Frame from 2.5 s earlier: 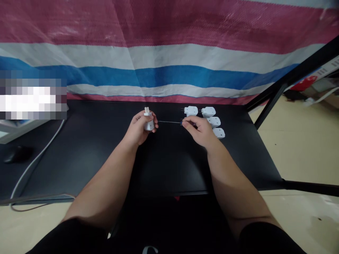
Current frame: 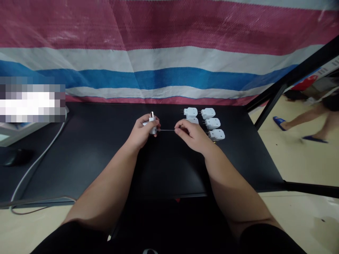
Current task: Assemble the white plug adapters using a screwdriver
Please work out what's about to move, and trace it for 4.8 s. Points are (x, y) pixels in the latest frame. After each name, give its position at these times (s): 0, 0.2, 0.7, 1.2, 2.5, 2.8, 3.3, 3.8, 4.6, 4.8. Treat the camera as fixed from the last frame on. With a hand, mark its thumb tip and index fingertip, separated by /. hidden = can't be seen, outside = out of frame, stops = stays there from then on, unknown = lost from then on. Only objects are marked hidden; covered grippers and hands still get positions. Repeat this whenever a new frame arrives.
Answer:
white plug adapter with brass socket: (152, 125) (151, 124) (151, 124) (150, 124) (136, 114) (140, 113) (142, 111) (143, 109) stops
small screwdriver: (174, 130) (174, 129) (173, 130) (172, 131) (159, 139) (159, 140) (159, 139) (161, 141) stops
white plug adapter body: (192, 121) (192, 121) (192, 121) (192, 121) (192, 121) (192, 121) (192, 121) (192, 121) (189, 123) (186, 124)
left hand: (160, 121)/(158, 121) (158, 120)/(157, 120) (159, 121)/(157, 121) (156, 119)/(150, 119) (141, 115)/(130, 108) (141, 115)/(139, 113) (142, 114)/(142, 109) (144, 116)/(144, 106) (146, 117)/(147, 108) (147, 118)/(146, 107)
right hand: (175, 130)/(177, 132) (174, 133)/(177, 132) (174, 131)/(179, 133) (173, 134)/(176, 134) (169, 144)/(163, 148) (169, 146)/(162, 149) (168, 145)/(161, 149) (169, 142)/(163, 142) (189, 125)/(189, 122) (184, 128)/(187, 123)

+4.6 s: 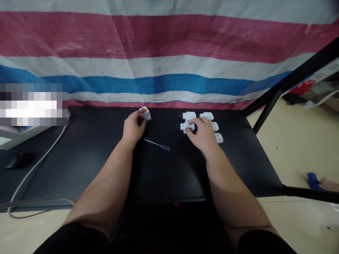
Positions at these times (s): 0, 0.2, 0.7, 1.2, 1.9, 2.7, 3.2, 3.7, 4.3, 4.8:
small screwdriver: (158, 145) (158, 145) (158, 145) (163, 146) (182, 126) (178, 131) (182, 135) (177, 131) (178, 132) (181, 136)
white plug adapter body: (188, 127) (184, 128) (167, 128) (159, 127) (168, 139) (170, 143) (172, 146) stops
left hand: (146, 121)/(147, 112) (146, 121)/(146, 110) (169, 138)/(167, 122) (159, 129)/(156, 120) (166, 145)/(172, 132) (176, 153)/(177, 139) (176, 157)/(178, 143) (175, 157)/(177, 142) (176, 157)/(178, 143) (176, 157)/(176, 145)
right hand: (188, 128)/(188, 125) (183, 131)/(186, 127) (169, 134)/(176, 129) (167, 149)/(169, 147) (189, 122)/(188, 111) (179, 133)/(180, 124) (177, 131)/(186, 129) (182, 129)/(180, 119) (186, 124)/(177, 124) (197, 118)/(185, 132)

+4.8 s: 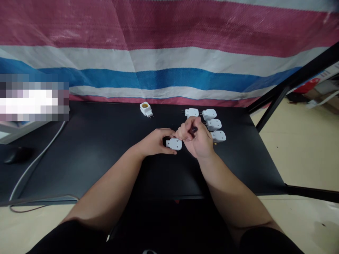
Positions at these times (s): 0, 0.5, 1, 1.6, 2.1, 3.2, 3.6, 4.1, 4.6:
small screwdriver: (189, 132) (189, 130) (193, 127) (189, 130) (185, 135) (185, 132) (181, 134) (181, 134) (185, 135)
right hand: (202, 115)/(189, 129) (203, 120)/(188, 123) (209, 108)/(191, 125) (199, 117)/(191, 125) (190, 123)/(188, 128) (192, 121)/(189, 125) (182, 131)/(181, 130) (185, 128)/(176, 128) (187, 127)/(185, 127)

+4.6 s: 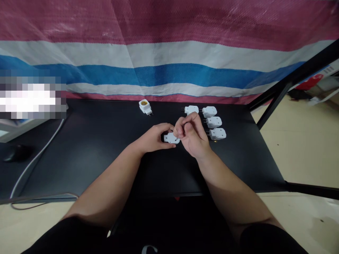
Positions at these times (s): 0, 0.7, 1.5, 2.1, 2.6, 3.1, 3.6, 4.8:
small screwdriver: (183, 132) (190, 135) (166, 148) (164, 146) stops
white plug adapter body: (172, 138) (171, 140) (161, 123) (168, 131) (168, 130) (167, 131) (162, 123) (167, 128)
white plug adapter cover: hidden hidden hidden hidden (172, 129) (175, 131) (175, 129) (168, 138)
left hand: (176, 147)/(177, 136) (175, 146)/(178, 134) (167, 128)/(164, 117) (169, 138)/(170, 125) (171, 138)/(171, 124) (170, 140)/(172, 127) (166, 131)/(161, 121) (168, 134)/(169, 124)
right hand: (186, 124)/(184, 125) (206, 110)/(188, 135) (166, 132)/(171, 132) (173, 136)/(168, 125) (172, 139)/(172, 126) (173, 141)/(174, 129) (176, 136)/(175, 126) (172, 136)/(172, 131)

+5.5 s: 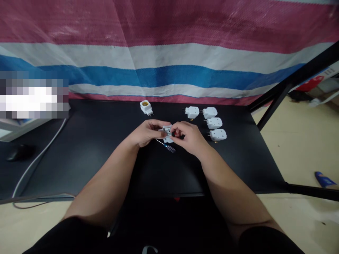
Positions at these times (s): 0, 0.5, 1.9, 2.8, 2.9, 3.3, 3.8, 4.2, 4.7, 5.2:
white plug adapter body: (166, 131) (166, 123) (164, 121) (164, 122) (165, 122) (165, 121) (166, 123) (168, 125) (170, 125) (171, 126)
small metal contact piece: hidden (169, 130) (180, 135) stops
small brass contact piece: hidden hidden hidden (191, 129) (189, 129) (184, 128) (178, 128) (176, 127) stops
left hand: (168, 135)/(170, 125) (166, 129)/(166, 117) (167, 127)/(165, 115) (167, 128)/(166, 115) (167, 128)/(166, 115) (167, 128)/(167, 116) (168, 129)/(168, 117) (171, 131)/(170, 119) (173, 133)/(172, 120) (174, 135)/(175, 120)
right hand: (172, 137)/(172, 135) (168, 134)/(173, 134) (182, 137)/(181, 137) (195, 131)/(188, 128) (193, 132)/(186, 129) (187, 132)/(184, 131) (178, 128)/(181, 127) stops

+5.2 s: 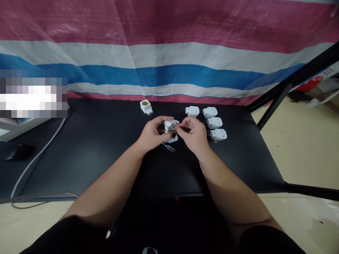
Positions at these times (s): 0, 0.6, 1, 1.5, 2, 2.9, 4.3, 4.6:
white plug adapter body: (171, 126) (169, 124) (166, 120) (165, 120) (166, 123) (168, 126) (168, 126) (165, 121)
small metal contact piece: (181, 135) (181, 135) (181, 135) (181, 135) (180, 136) (174, 125) hidden hidden
left hand: (174, 135)/(174, 120) (172, 129)/(171, 117) (169, 126)/(167, 113) (169, 127)/(167, 114) (169, 127)/(168, 117) (172, 131)/(172, 120) (170, 131)/(172, 120) (168, 124)/(167, 114)
right hand: (176, 127)/(181, 127) (178, 124)/(182, 125) (168, 133)/(174, 130) (182, 137)/(181, 135) (183, 135)/(180, 137) (175, 126)/(173, 126) (176, 126)/(182, 125) (168, 132)/(175, 131)

